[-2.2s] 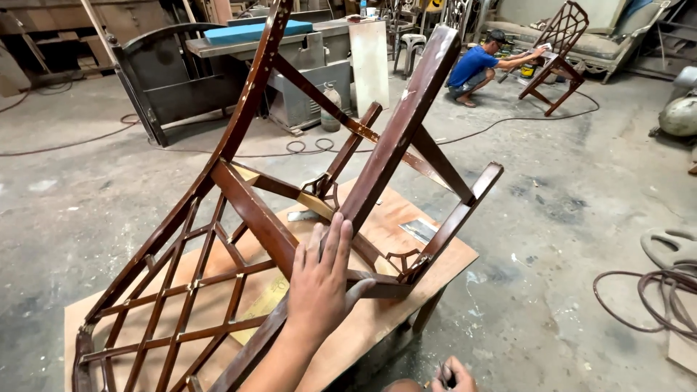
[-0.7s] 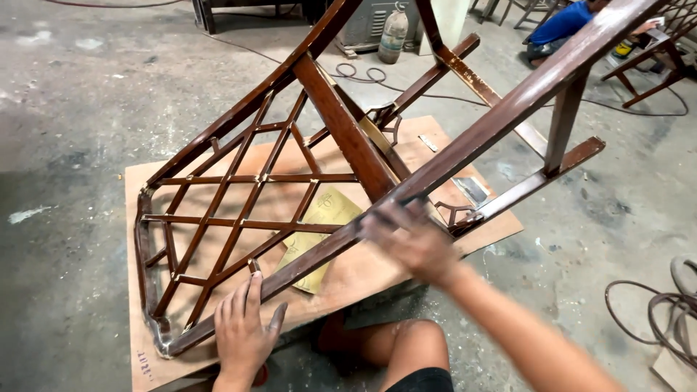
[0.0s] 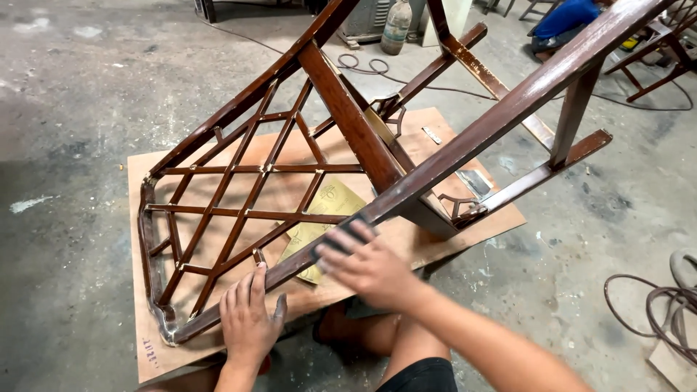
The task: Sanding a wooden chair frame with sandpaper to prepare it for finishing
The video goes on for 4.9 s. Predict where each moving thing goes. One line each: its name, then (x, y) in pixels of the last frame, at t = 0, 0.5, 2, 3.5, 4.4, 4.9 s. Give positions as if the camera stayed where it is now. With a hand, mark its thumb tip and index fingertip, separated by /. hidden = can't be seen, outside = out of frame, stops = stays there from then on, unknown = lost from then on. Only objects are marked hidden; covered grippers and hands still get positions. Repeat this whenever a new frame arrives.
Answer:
folded dark gray sandpaper: (342, 236) (398, 197) (208, 325) (192, 330) (249, 298) (185, 330)
left hand: (282, 296)/(262, 266) (283, 298)/(262, 267) (197, 344)/(184, 320) (185, 357)/(157, 319) stops
right hand: (345, 269)/(322, 263) (393, 226)/(367, 225) (219, 349)/(199, 348) (190, 364)/(173, 355) (266, 324)/(237, 317) (184, 366)/(166, 350)

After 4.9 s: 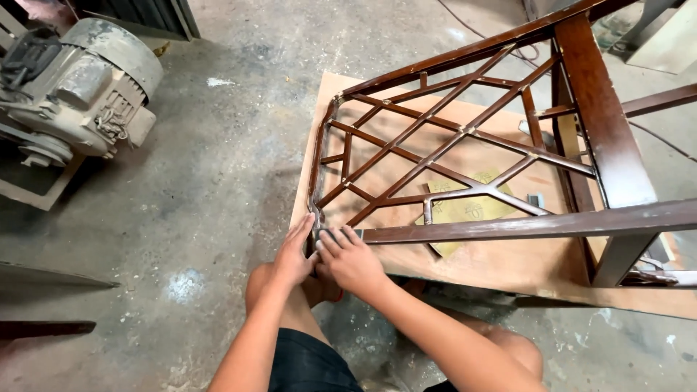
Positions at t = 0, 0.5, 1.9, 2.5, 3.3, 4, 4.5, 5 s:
folded dark gray sandpaper: (341, 236) (492, 229) (440, 235) outside outside outside outside (601, 316)
left hand: (320, 255)/(315, 215) (323, 254)/(314, 214) (322, 252)/(314, 216) (469, 266)/(472, 216) (533, 250)/(544, 208) (535, 250)/(546, 208) (534, 251)/(543, 209) (557, 305)/(571, 260)
right hand: (330, 263)/(322, 244) (491, 263)/(465, 241) (432, 264)/(418, 237) outside outside outside outside (613, 316)/(602, 301)

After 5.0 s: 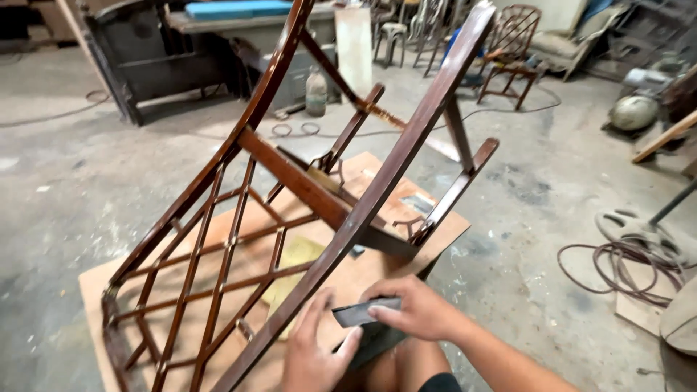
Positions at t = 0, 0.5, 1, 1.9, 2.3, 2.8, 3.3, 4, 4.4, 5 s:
folded dark gray sandpaper: (365, 313) (361, 303) (346, 251) (435, 121) (432, 120) (448, 91) (455, 82) (442, 113) (449, 95) (468, 59)
left hand: (352, 323)/(332, 288) (357, 321)/(345, 314) (349, 257)/(355, 232) (452, 183)/(441, 102) (449, 178)/(440, 100) (465, 158)/(453, 72) (472, 149)/(463, 63) (458, 179)/(448, 95) (468, 151)/(460, 72) (485, 124)/(479, 34)
right hand: (369, 307)/(359, 302) (378, 328)/(373, 270) (404, 233)/(400, 221) (376, 215)/(374, 234) (373, 216)/(370, 234) (372, 215)/(374, 233) (373, 215)/(374, 233) (375, 215)/(369, 226) (370, 217)/(379, 234) (372, 214)/(384, 230)

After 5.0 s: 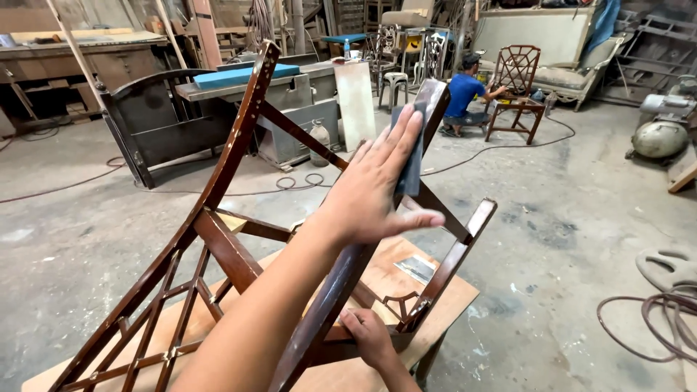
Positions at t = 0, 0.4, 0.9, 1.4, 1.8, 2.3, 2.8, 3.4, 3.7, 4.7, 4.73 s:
folded dark gray sandpaper: (409, 149) (422, 121) (419, 125) (345, 281) (305, 366) outside outside (397, 380) (433, 257) (396, 169) (398, 164)
left hand: (443, 229)/(420, 118) (453, 209)/(434, 90) (461, 206)/(431, 87) (381, 338)/(348, 251) (328, 390)/(306, 335) outside outside (313, 385)/(290, 347) (340, 334)/(322, 308) (333, 334)/(318, 333) (333, 334)/(319, 332)
right hand: (341, 310)/(358, 330) (339, 310)/(356, 330) (339, 310)/(357, 329) (339, 314)/(349, 325) (338, 312)/(355, 332) (340, 311)/(353, 329) (366, 360)/(383, 376) (404, 381)/(373, 362) (428, 291)/(418, 247) (401, 193)/(389, 160) (402, 193)/(390, 158)

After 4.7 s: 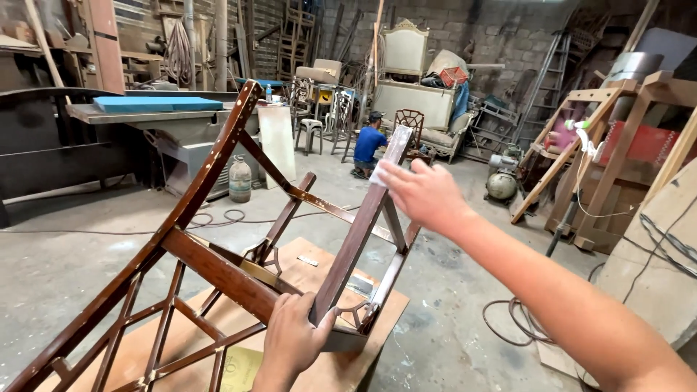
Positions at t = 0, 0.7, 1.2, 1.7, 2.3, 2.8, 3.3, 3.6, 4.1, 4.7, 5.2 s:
folded dark gray sandpaper: (382, 175) (382, 171) (382, 164) (383, 165) (381, 168) (380, 165) (385, 161) (388, 158) (384, 160) (384, 162) (395, 145)
right hand: (387, 195)/(374, 172) (387, 199)/(372, 174) (391, 192)/(373, 171) (386, 199)/(374, 164) (377, 203)/(368, 168) (379, 200)/(370, 165) (385, 195)/(376, 161) (388, 192)/(376, 159) (388, 193)/(376, 161) (384, 200)/(371, 164) (396, 182)/(388, 146)

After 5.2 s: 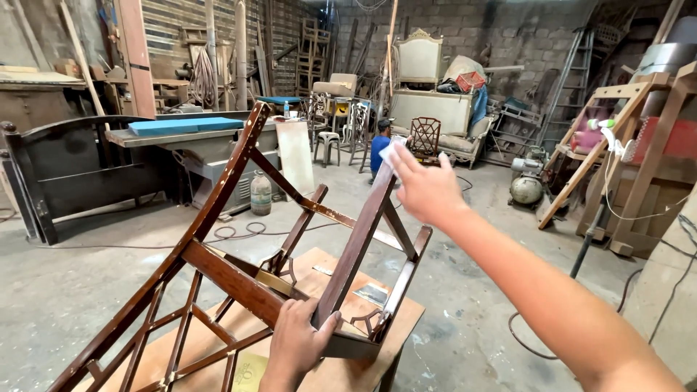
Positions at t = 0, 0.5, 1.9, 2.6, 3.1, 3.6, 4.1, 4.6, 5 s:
folded dark gray sandpaper: (392, 156) (389, 164) (394, 148) (390, 283) (365, 363) (393, 385) (352, 260) (392, 161) (399, 150)
left hand: (337, 314)/(321, 320) (338, 313)/(322, 319) (338, 314)/(323, 320) (351, 318)/(334, 286) (366, 386)/(352, 363) outside (357, 286)/(343, 283) (397, 182)/(399, 150) (404, 171)/(406, 142)
right hand: (394, 191)/(387, 156) (389, 191)/(386, 155) (398, 181)/(385, 151) (394, 281)/(395, 278) (391, 351)/(411, 354) (386, 363)/(377, 342) (418, 209)/(412, 203) (393, 195)/(381, 220) (390, 195)/(380, 216)

